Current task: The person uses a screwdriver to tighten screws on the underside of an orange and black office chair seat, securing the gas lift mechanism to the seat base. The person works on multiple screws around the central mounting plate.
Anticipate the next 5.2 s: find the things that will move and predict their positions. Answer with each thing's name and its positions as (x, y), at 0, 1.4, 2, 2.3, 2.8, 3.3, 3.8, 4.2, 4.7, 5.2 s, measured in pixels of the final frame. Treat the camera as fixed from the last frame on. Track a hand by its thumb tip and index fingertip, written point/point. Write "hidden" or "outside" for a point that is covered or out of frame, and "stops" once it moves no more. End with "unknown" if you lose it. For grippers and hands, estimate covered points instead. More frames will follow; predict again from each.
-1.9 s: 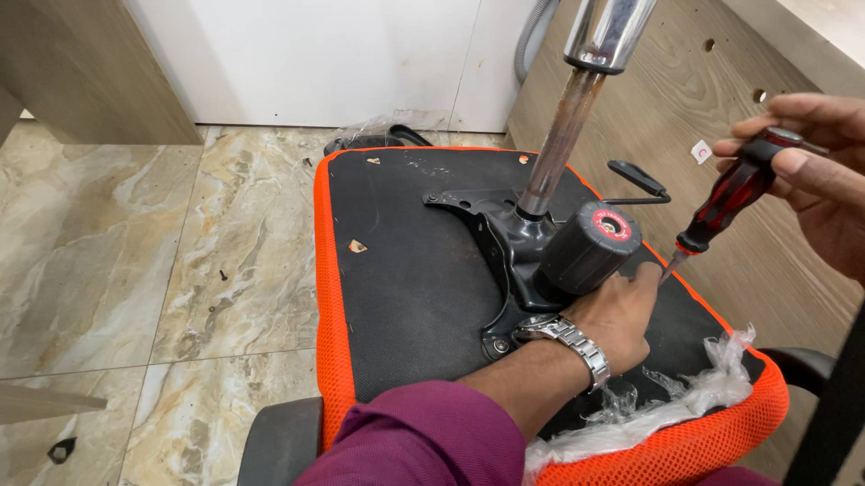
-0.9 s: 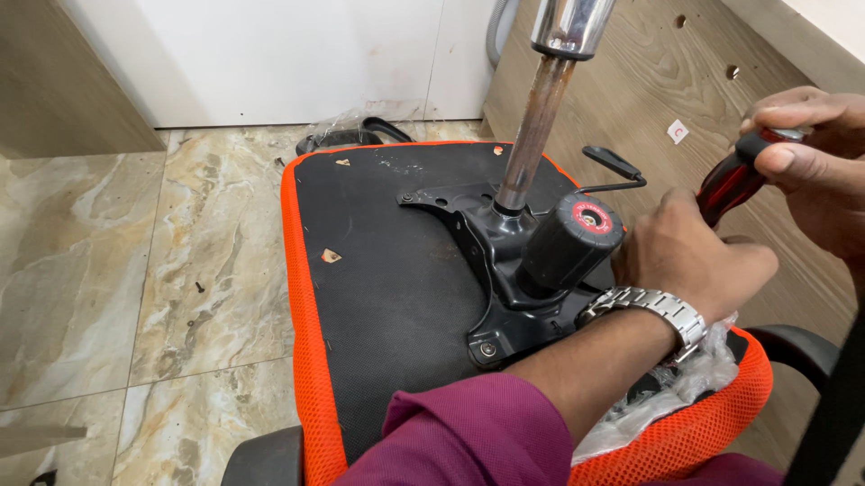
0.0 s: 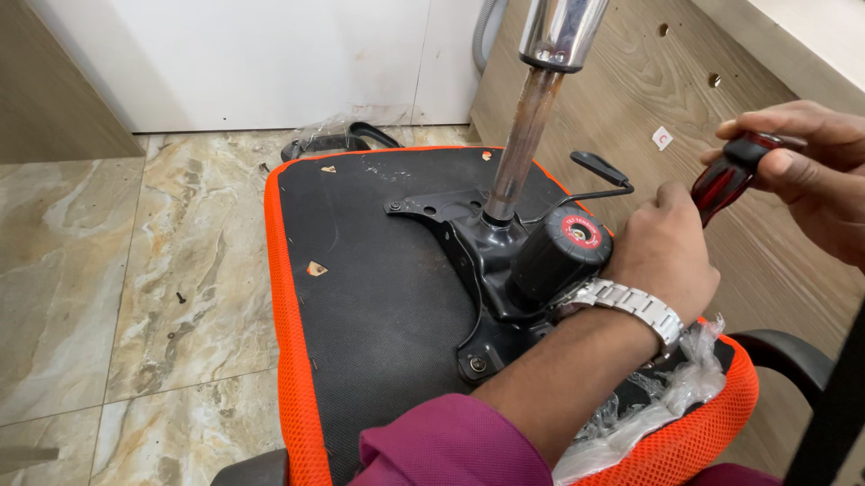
left hand: (701, 260)/(674, 209) (700, 244)/(685, 190) (698, 224)/(695, 186) (712, 228)/(704, 187) (721, 231)/(685, 187) (734, 254)/(689, 205) (710, 250)/(675, 212) (729, 235)/(711, 170) (722, 250)/(715, 205) (719, 240)/(701, 181)
right hand: (776, 158)/(753, 127) (744, 178)/(744, 126) (759, 180)/(765, 143) (775, 167)/(767, 118) (750, 180)/(761, 135) (761, 187)/(768, 133) (743, 186)/(761, 131) (750, 194)/(760, 135) (755, 182)/(754, 138) (736, 168)/(747, 144)

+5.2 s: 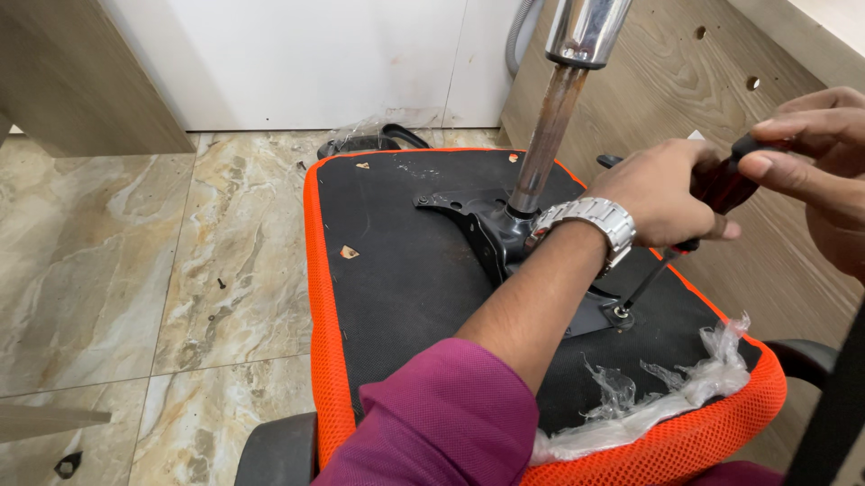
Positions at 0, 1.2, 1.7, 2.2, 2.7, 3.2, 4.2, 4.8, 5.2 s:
left hand: (737, 235)/(721, 178) (729, 246)/(695, 217) (719, 250)/(699, 206) (746, 248)/(721, 193) (736, 250)/(710, 199) (735, 250)/(694, 184) (732, 259)/(712, 210) (748, 256)/(717, 196) (760, 263)/(704, 217)
right hand: (756, 165)/(767, 141) (754, 169)/(799, 139) (761, 170)/(789, 135) (750, 166)/(775, 126) (752, 160)/(774, 142) (751, 172)/(775, 139) (762, 180)/(782, 133) (763, 178)/(771, 136) (764, 185)/(792, 140)

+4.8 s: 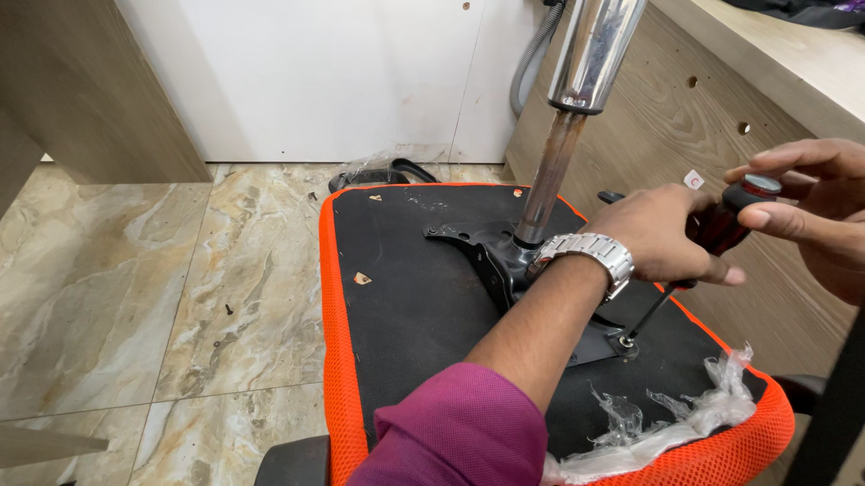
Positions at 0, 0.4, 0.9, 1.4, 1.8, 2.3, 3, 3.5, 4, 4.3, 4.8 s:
left hand: (744, 288)/(713, 230) (755, 294)/(701, 250) (726, 305)/(707, 256) (740, 282)/(719, 249) (739, 293)/(692, 245) (747, 308)/(698, 257) (736, 300)/(696, 224) (708, 281)/(680, 221) (724, 291)/(693, 220) (724, 271)/(704, 226) (726, 278)/(708, 231)
right hand: (756, 215)/(761, 177) (757, 221)/(781, 181) (776, 227)/(795, 189) (768, 206)/(793, 183) (782, 208)/(780, 180) (791, 201)/(789, 193) (779, 210)/(773, 192) (778, 196)/(768, 170) (739, 202)/(770, 174) (754, 202)/(765, 175) (744, 206)/(767, 177)

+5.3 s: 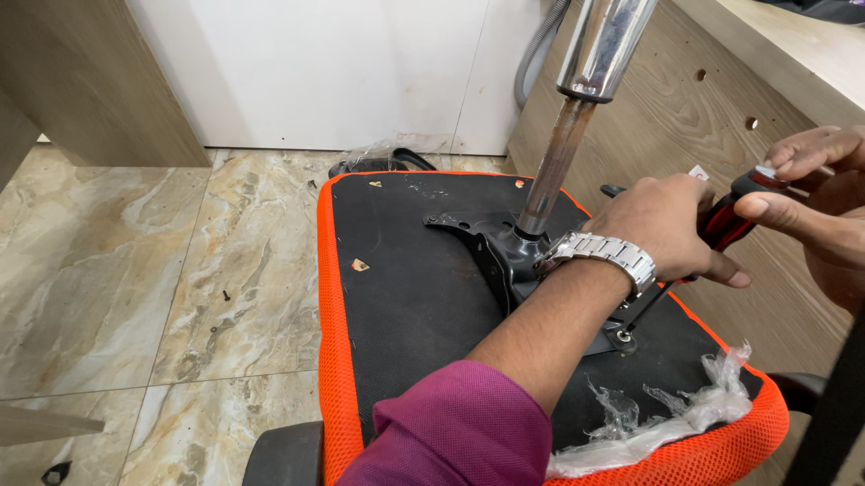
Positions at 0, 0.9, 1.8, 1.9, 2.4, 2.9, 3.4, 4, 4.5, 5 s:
left hand: (746, 291)/(705, 236) (726, 281)/(714, 221) (730, 286)/(702, 236) (732, 285)/(694, 226) (724, 283)/(703, 243) (708, 263)/(698, 238) (735, 284)/(698, 242) (729, 283)/(693, 221) (723, 257)/(697, 223) (722, 246)/(714, 208)
right hand: (746, 204)/(793, 184) (762, 201)/(762, 146) (762, 211)/(772, 169) (755, 214)/(779, 177) (767, 212)/(779, 169) (747, 191)/(771, 159) (761, 189)/(773, 185) (771, 190)/(774, 167) (766, 189)/(746, 156) (759, 188)/(752, 155)

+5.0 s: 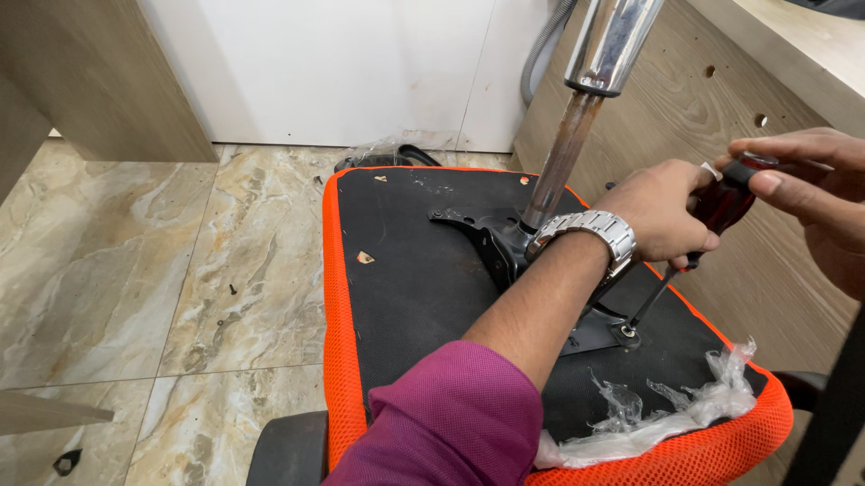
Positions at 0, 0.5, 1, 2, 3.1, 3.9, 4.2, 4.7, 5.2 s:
left hand: (728, 243)/(720, 205) (732, 260)/(711, 210) (740, 263)/(701, 223) (721, 257)/(706, 219) (749, 277)/(706, 223) (731, 258)/(708, 212) (738, 270)/(696, 218) (731, 252)/(708, 228) (735, 259)/(709, 214)
right hand: (765, 184)/(759, 151) (750, 185)/(767, 164) (756, 194)/(787, 157) (767, 181)/(782, 158) (752, 191)/(770, 168) (760, 192)/(768, 158) (770, 190)/(778, 165) (762, 189)/(759, 154) (753, 191)/(773, 156)

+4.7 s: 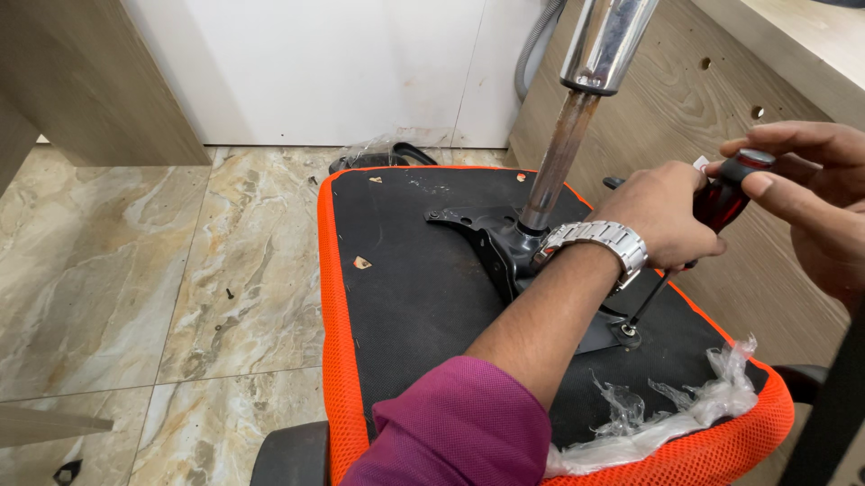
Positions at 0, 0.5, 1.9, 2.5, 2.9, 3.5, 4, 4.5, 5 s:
left hand: (729, 250)/(705, 226) (732, 258)/(706, 212) (729, 256)/(703, 224) (730, 251)/(705, 222) (734, 267)/(693, 212) (756, 281)/(699, 218) (723, 258)/(707, 214) (731, 250)/(721, 215) (727, 261)/(712, 209)
right hand: (759, 187)/(756, 151) (750, 189)/(770, 153) (761, 193)/(765, 153) (760, 188)/(762, 153) (737, 190)/(763, 157) (747, 195)/(782, 173) (766, 197)/(764, 156) (774, 191)/(774, 147) (755, 202)/(777, 163)

